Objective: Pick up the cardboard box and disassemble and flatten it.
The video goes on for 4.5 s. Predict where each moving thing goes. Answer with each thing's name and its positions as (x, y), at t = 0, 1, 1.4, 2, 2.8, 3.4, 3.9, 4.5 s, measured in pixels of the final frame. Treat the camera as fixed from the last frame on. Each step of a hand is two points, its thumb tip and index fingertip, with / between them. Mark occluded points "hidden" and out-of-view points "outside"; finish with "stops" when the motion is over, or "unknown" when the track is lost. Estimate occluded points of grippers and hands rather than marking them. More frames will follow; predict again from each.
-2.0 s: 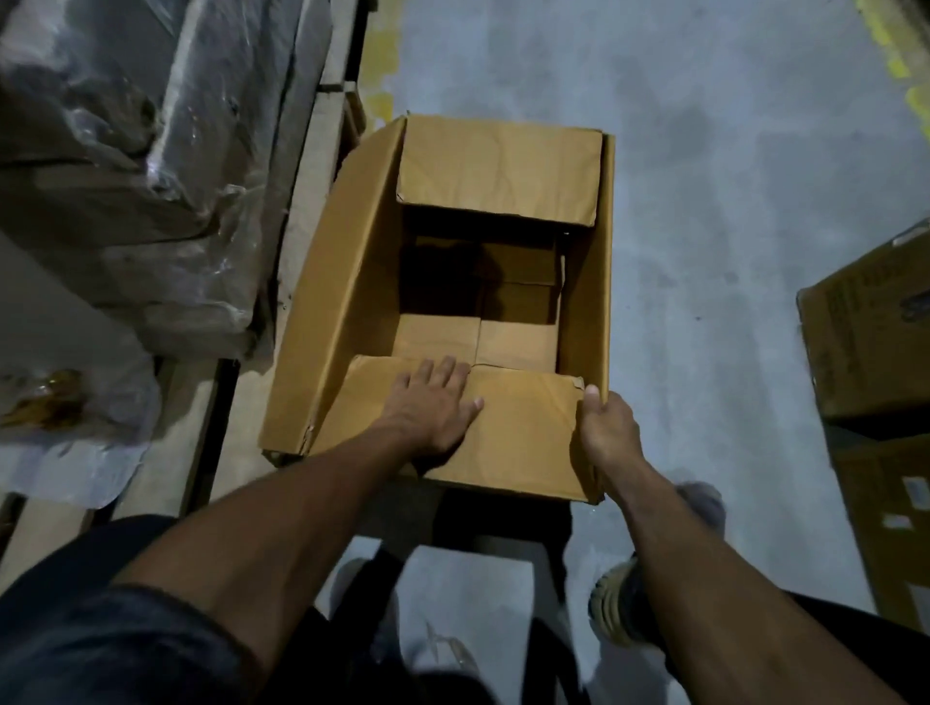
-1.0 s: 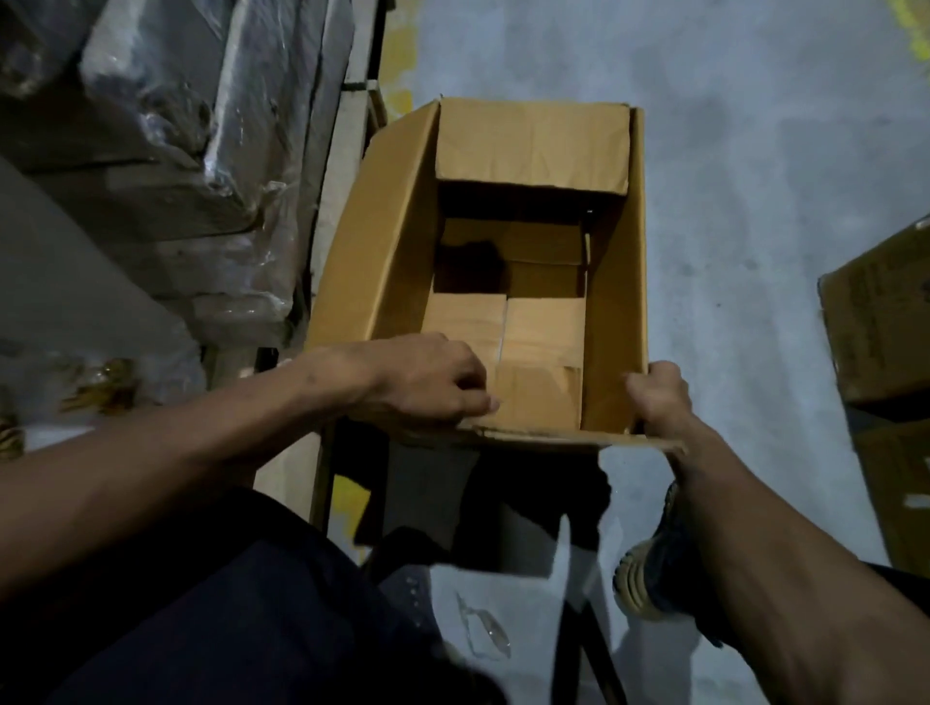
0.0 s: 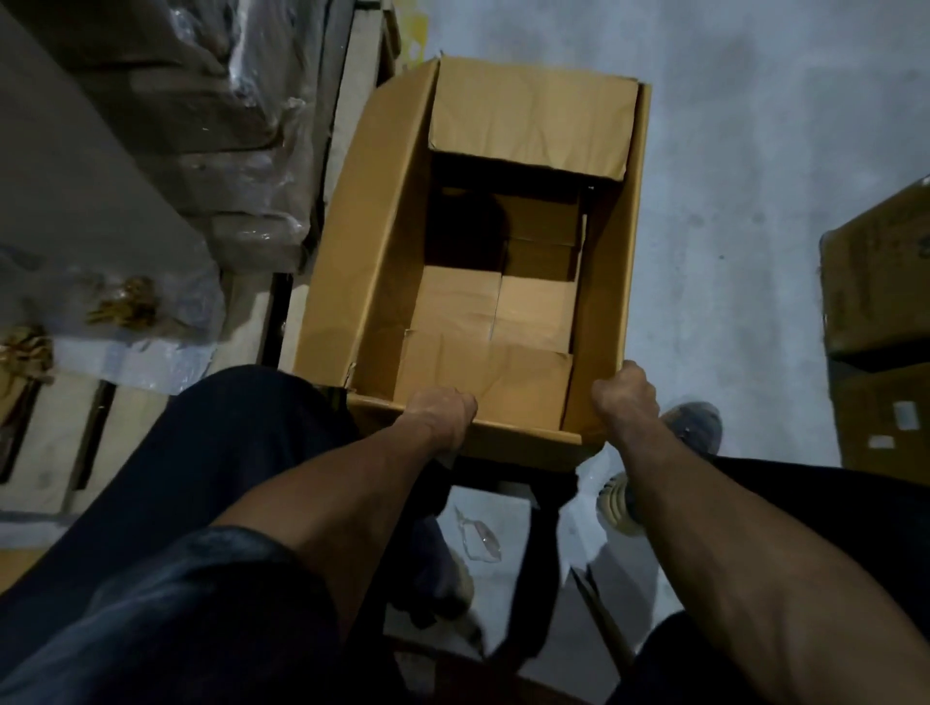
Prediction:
brown boAt cardboard box: (487, 269) (498, 290) (519, 253) (519, 245) (499, 256) (494, 292) (504, 274) (590, 193)
left hand: (459, 430)/(467, 412) (459, 176)/(500, 199) (526, 90)/(535, 67) (555, 118)/(539, 108) (424, 192)/(398, 157) (404, 259)/(383, 241) (389, 217)/(387, 209) (445, 79)/(429, 53)
right hand: (600, 380)/(611, 376) (615, 243)/(625, 245) (615, 241)/(624, 241) (609, 245)/(618, 240) (612, 243)/(624, 244) (603, 334)/(610, 329) (639, 305)/(640, 299) (802, 244)/(798, 242)

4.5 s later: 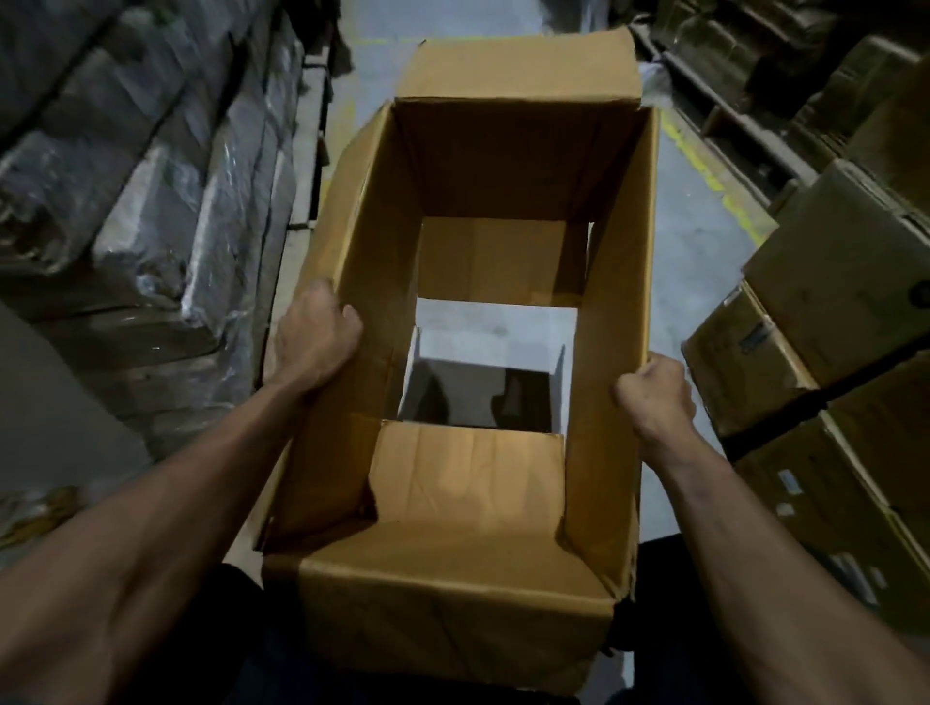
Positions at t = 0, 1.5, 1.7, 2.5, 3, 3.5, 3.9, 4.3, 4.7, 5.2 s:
brown boAt cardboard box: (472, 363) (536, 362) (564, 362) (740, 274) (498, 306) (474, 118) outside outside outside outside
left hand: (350, 303)/(337, 286) (417, 350)/(399, 279) (459, 356)/(437, 313) (557, 413)/(539, 382) (475, 366)/(463, 387) (459, 74)/(431, 72) outside outside outside outside
right hand: (628, 376)/(625, 375) (673, 355)/(689, 353) (690, 350)/(693, 343) (683, 310)/(689, 296) (504, 308)/(533, 287) (578, 354)/(595, 392) unknown

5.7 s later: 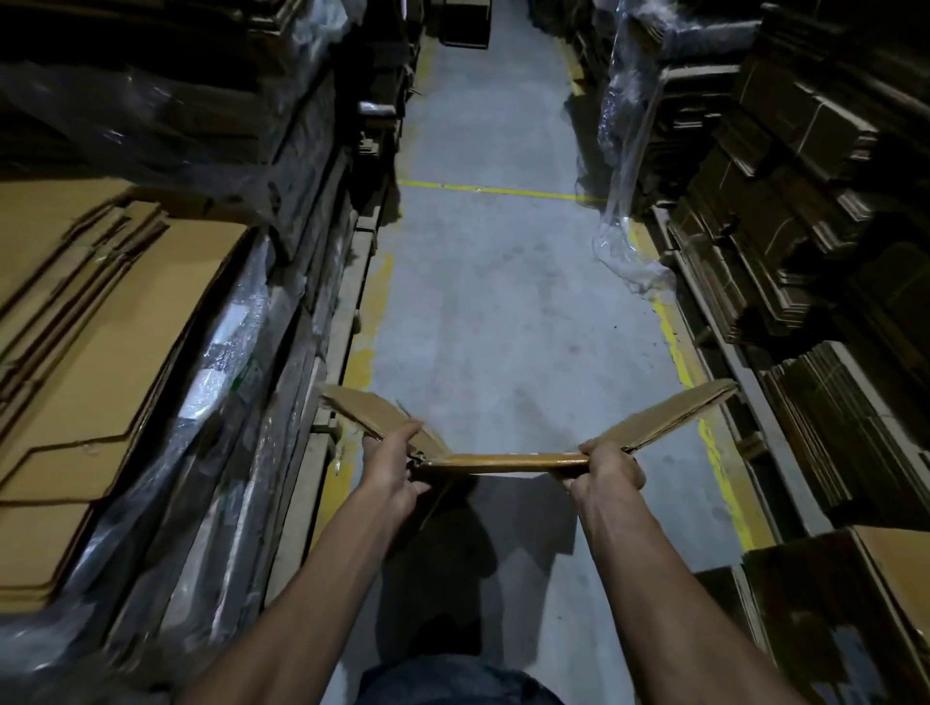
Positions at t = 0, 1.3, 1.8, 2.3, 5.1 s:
brown boAt cardboard box: (509, 462) (602, 614) outside hidden (159, 414)
left hand: (427, 424)/(410, 430) (458, 622)/(432, 580) unknown
right hand: (575, 451)/(593, 443) (666, 622)/(650, 602) unknown

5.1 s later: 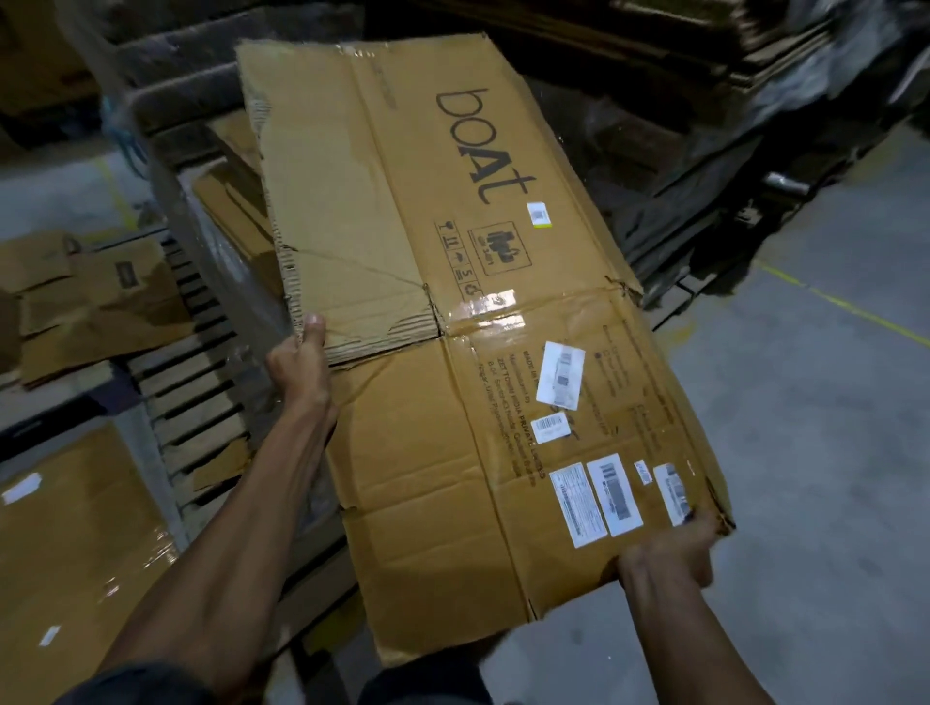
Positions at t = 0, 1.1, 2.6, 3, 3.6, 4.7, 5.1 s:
brown boAt cardboard box: (501, 320) (404, 152) (404, 126) (404, 126) hidden hidden hidden
left hand: (316, 318)/(329, 336) (315, 213)/(297, 219) (520, 236)/(517, 241) (685, 331)/(676, 326) outside unknown
right hand: (695, 495)/(671, 497) (489, 226)/(483, 221) (565, 249)/(577, 242) (744, 389)/(780, 410) outside unknown

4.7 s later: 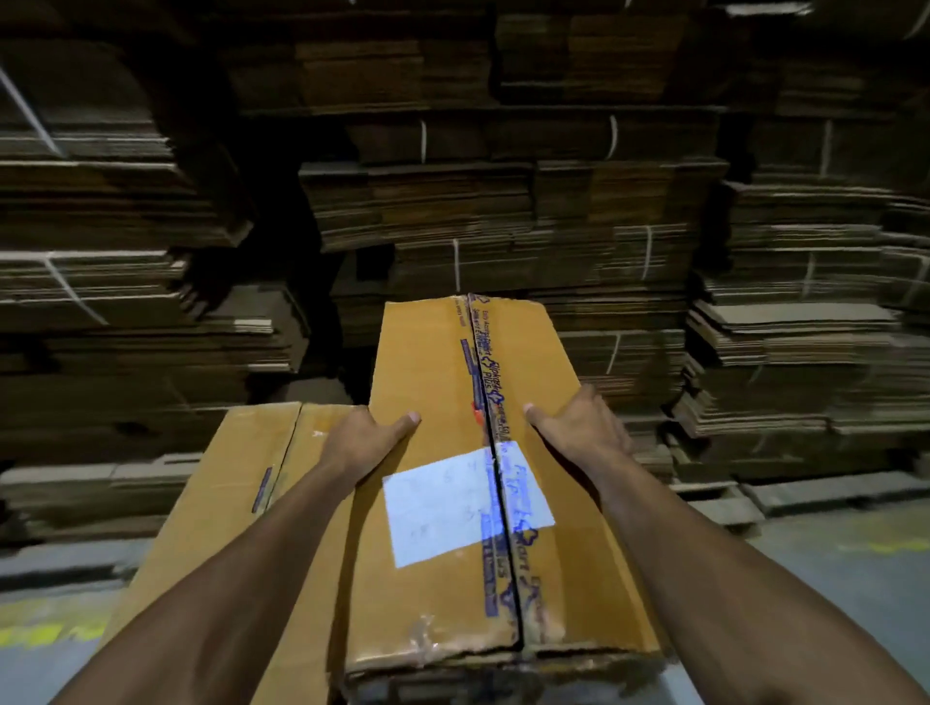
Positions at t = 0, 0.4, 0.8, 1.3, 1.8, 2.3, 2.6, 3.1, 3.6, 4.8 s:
cardboard box with blue Flipkart tape and white label: (480, 480) (496, 474) (492, 511) hidden hidden hidden outside outside outside outside
left hand: (421, 412)/(391, 438) (419, 416)/(383, 439) (385, 446)/(374, 460) unknown
right hand: (524, 399)/(586, 391) (529, 405)/(579, 402) (533, 411)/(587, 401) outside/(461, 604) unknown

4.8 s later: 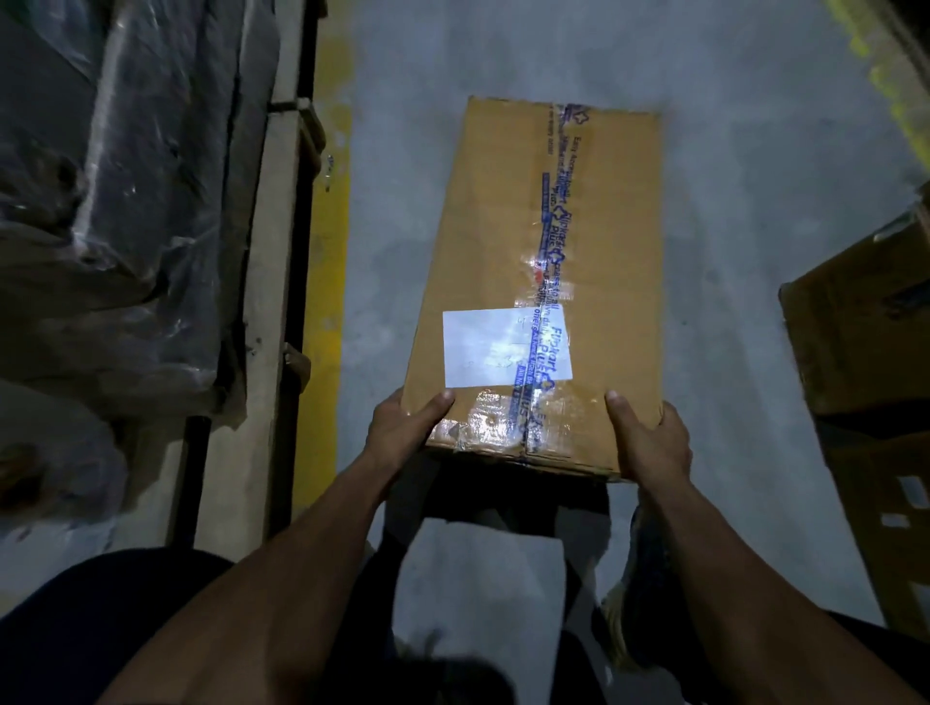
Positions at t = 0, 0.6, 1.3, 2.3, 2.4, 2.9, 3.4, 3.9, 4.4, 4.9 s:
cardboard box with blue Flipkart tape and white label: (541, 291) (548, 363) (580, 589) (597, 339) (596, 345) (568, 665) (532, 448) (571, 372) (569, 310) (525, 377)
left hand: (450, 394)/(437, 389) (402, 375)/(404, 374) (154, 250)/(308, 262) (417, 421)/(332, 222) (406, 421)/(317, 224) unknown
right hand: (617, 388)/(642, 398) (682, 438)/(690, 453) (912, 464)/outside (731, 454)/(905, 321) (727, 454)/(900, 322) outside (722, 397)/(783, 352) (641, 457)/(726, 430) (622, 435)/(684, 431) (596, 469)/(660, 426)

